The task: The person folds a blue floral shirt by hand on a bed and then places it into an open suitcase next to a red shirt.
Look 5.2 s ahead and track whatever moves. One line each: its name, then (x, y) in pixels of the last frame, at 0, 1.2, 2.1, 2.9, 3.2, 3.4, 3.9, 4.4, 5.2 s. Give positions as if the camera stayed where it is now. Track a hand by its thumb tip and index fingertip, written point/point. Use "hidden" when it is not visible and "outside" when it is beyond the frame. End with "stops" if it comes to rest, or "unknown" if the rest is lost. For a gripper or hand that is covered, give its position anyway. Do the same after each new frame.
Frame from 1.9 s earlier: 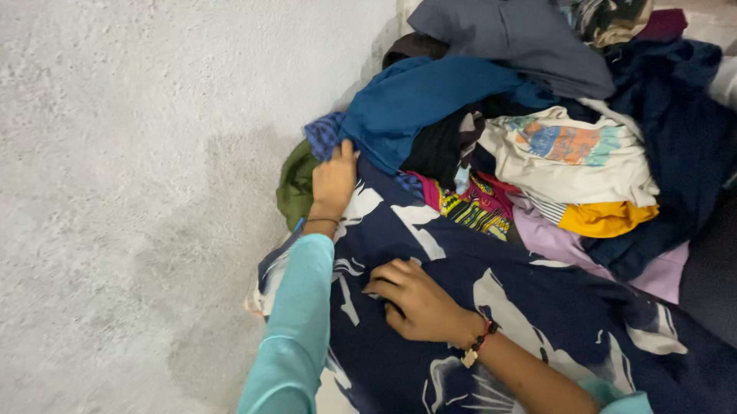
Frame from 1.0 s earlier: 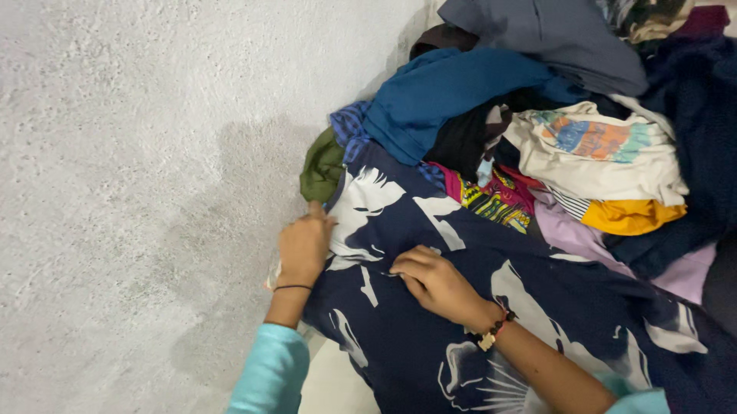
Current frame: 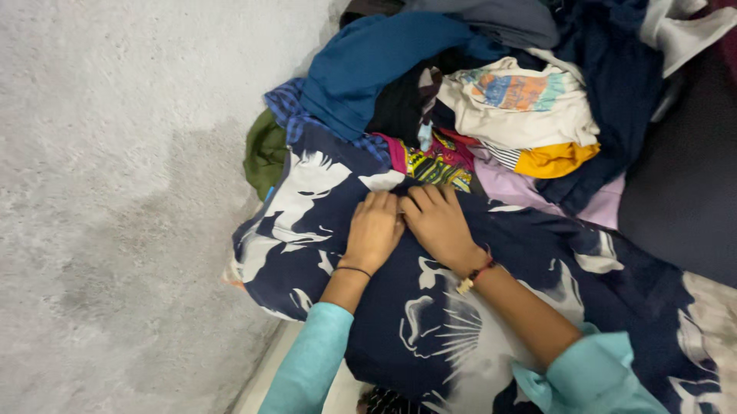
navy blue shirt with white floral print: (449, 285) (443, 290) (444, 286) (422, 277) (418, 269) (426, 270) (425, 275) (428, 275) (425, 281)
left hand: (399, 221)/(395, 205) (397, 225)/(400, 212) (483, 255)/(478, 248) (629, 305)/(649, 281) (633, 323)/(649, 289) (643, 344)/(655, 299) (640, 352)/(662, 310) (590, 306)/(620, 293) (517, 269)/(548, 260)
right hand: (406, 218)/(404, 204) (628, 275)/(606, 233) (658, 290)/(684, 301) (697, 295)/(711, 300) (669, 297)/(691, 291) (677, 311)/(687, 294) (702, 297)/(724, 284) (677, 337)/(667, 310) (629, 336)/(624, 316)

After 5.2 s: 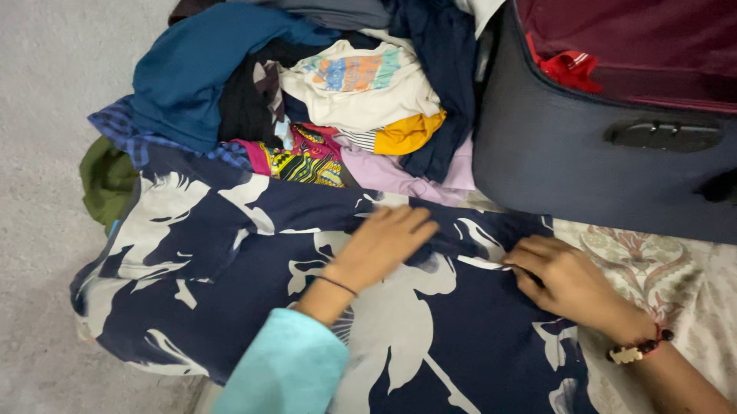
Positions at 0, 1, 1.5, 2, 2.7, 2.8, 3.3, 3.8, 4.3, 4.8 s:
left hand: (406, 243)/(430, 227) (325, 232)/(334, 198) (238, 244)/(248, 227) (236, 249)/(235, 227) (211, 274)/(202, 245) (201, 281)/(191, 259) (127, 264)/(103, 254) (120, 267)/(103, 266) (176, 224)/(186, 218) (178, 258)/(195, 212)
right hand: (516, 278)/(508, 260) (423, 297)/(404, 273) (312, 247)/(299, 233) (310, 254)/(306, 243) (269, 261)/(232, 244) (237, 267)/(193, 255) (201, 286)/(188, 281) (196, 279)/(185, 274) (193, 282)/(181, 275) (245, 203)/(237, 209)

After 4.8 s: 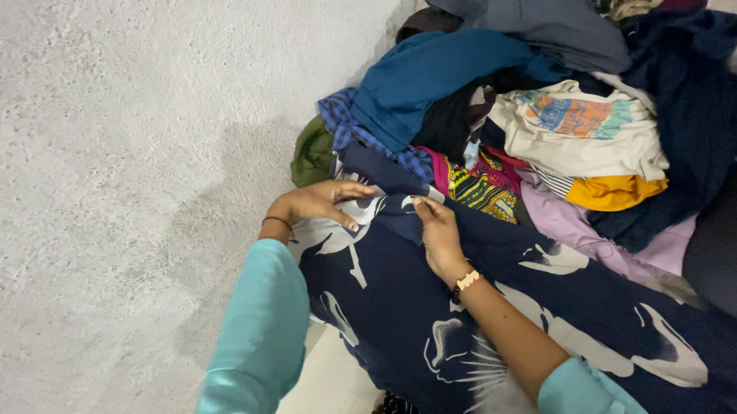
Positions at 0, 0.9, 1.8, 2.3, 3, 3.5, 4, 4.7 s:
navy blue shirt with white floral print: (472, 293) (470, 296) (465, 292) (464, 301) (461, 297) (467, 296) (463, 294) (467, 307)
left hand: (355, 230)/(375, 194) (353, 164)/(343, 174) (352, 153)/(342, 158) (349, 153)/(339, 152) (349, 153)/(337, 153) (403, 211)/(403, 196) (414, 225)/(405, 187) (459, 279)/(471, 259)
right hand: (417, 200)/(406, 202) (406, 207)/(406, 198) (423, 203)/(416, 196) (390, 219)/(411, 206) (411, 224)/(414, 214) (417, 211)/(420, 210) (425, 234)/(420, 215) (572, 339)/(564, 303)

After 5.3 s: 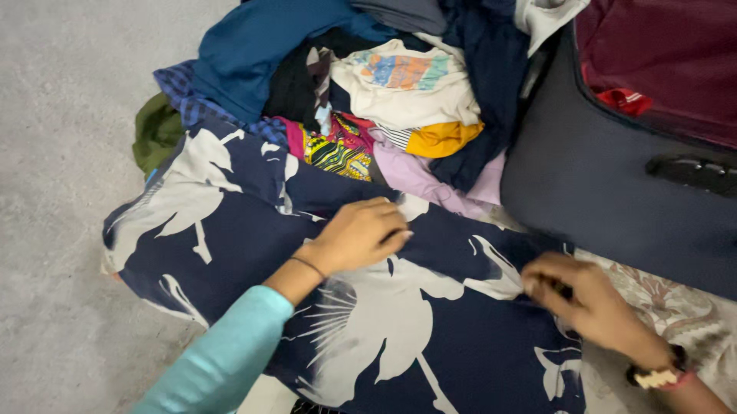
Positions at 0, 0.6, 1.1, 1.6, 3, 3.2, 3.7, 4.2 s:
navy blue shirt with white floral print: (340, 267) (335, 266) (334, 270) (338, 269) (352, 282) (352, 273) (342, 268) (332, 272)
left hand: (407, 237)/(398, 235) (508, 296)/(522, 254) (506, 301)/(519, 253) (456, 319)/(478, 274) (382, 259)/(377, 243) (389, 237)/(376, 229) (438, 259)/(450, 217) (432, 266)/(445, 218)
right hand: (531, 286)/(524, 277) (536, 291)/(558, 259) (526, 310)/(538, 260) (523, 342)/(506, 286) (430, 309)/(405, 269) (446, 256)/(436, 235) (455, 271)/(445, 226) (483, 286)/(481, 235)

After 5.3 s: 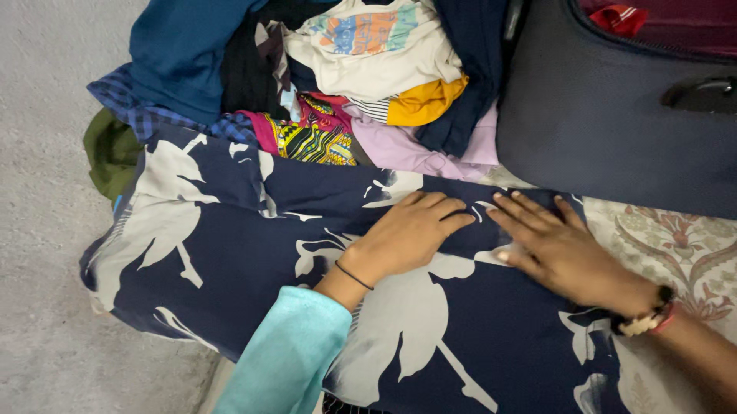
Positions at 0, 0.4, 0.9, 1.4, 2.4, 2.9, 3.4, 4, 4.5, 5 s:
navy blue shirt with white floral print: (328, 267) (322, 264) (321, 262) (335, 262) (336, 261) (329, 264) (339, 259) (329, 259) (323, 245) (340, 222)
left hand: (441, 237)/(470, 218) (420, 235)/(429, 209) (334, 227)/(332, 201) (285, 207)/(268, 184) (254, 225)/(231, 183) (244, 231)/(228, 197) (246, 235)/(233, 198) (223, 244)/(227, 232) (172, 285)/(180, 271) (148, 242)/(158, 235)
right hand: (501, 254)/(492, 206) (508, 237)/(509, 197) (417, 269)/(388, 222) (309, 233)/(288, 206) (308, 252)/(290, 212) (270, 337)/(242, 285) (282, 392)/(228, 374) (242, 303)/(219, 304) (283, 262)/(237, 267) (258, 179)/(250, 176)

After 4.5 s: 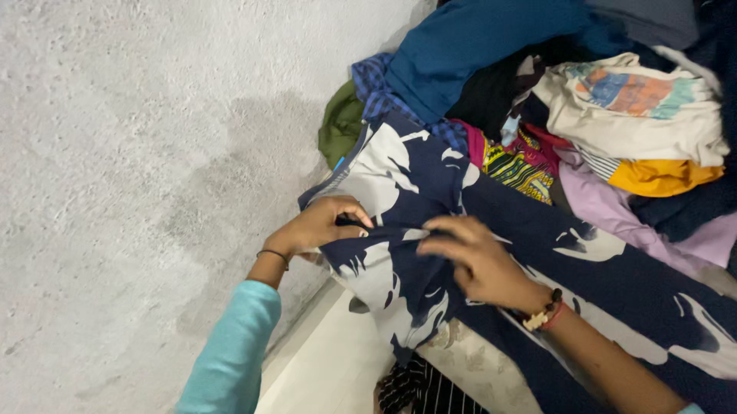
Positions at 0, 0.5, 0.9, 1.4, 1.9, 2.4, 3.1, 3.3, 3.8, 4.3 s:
navy blue shirt with white floral print: (507, 265) (515, 249) (511, 246) (510, 248) (519, 250) (516, 249) stops
left hand: (363, 236)/(370, 227) (355, 194)/(356, 190) (347, 240)/(363, 185) (341, 183)/(333, 183) (323, 182)/(314, 191) (371, 189)/(375, 188) (372, 180)/(375, 172) (364, 183)/(371, 169) (362, 181)/(373, 169) (344, 202)/(366, 160)
right hand: (462, 261)/(428, 248) (455, 180)/(449, 174) (449, 175)/(446, 168) (402, 245)/(394, 223) (428, 132)/(432, 131) (418, 145)/(417, 125) (420, 241)/(420, 230) (436, 230)/(437, 213) (454, 196)/(451, 194) (414, 264)/(403, 257)

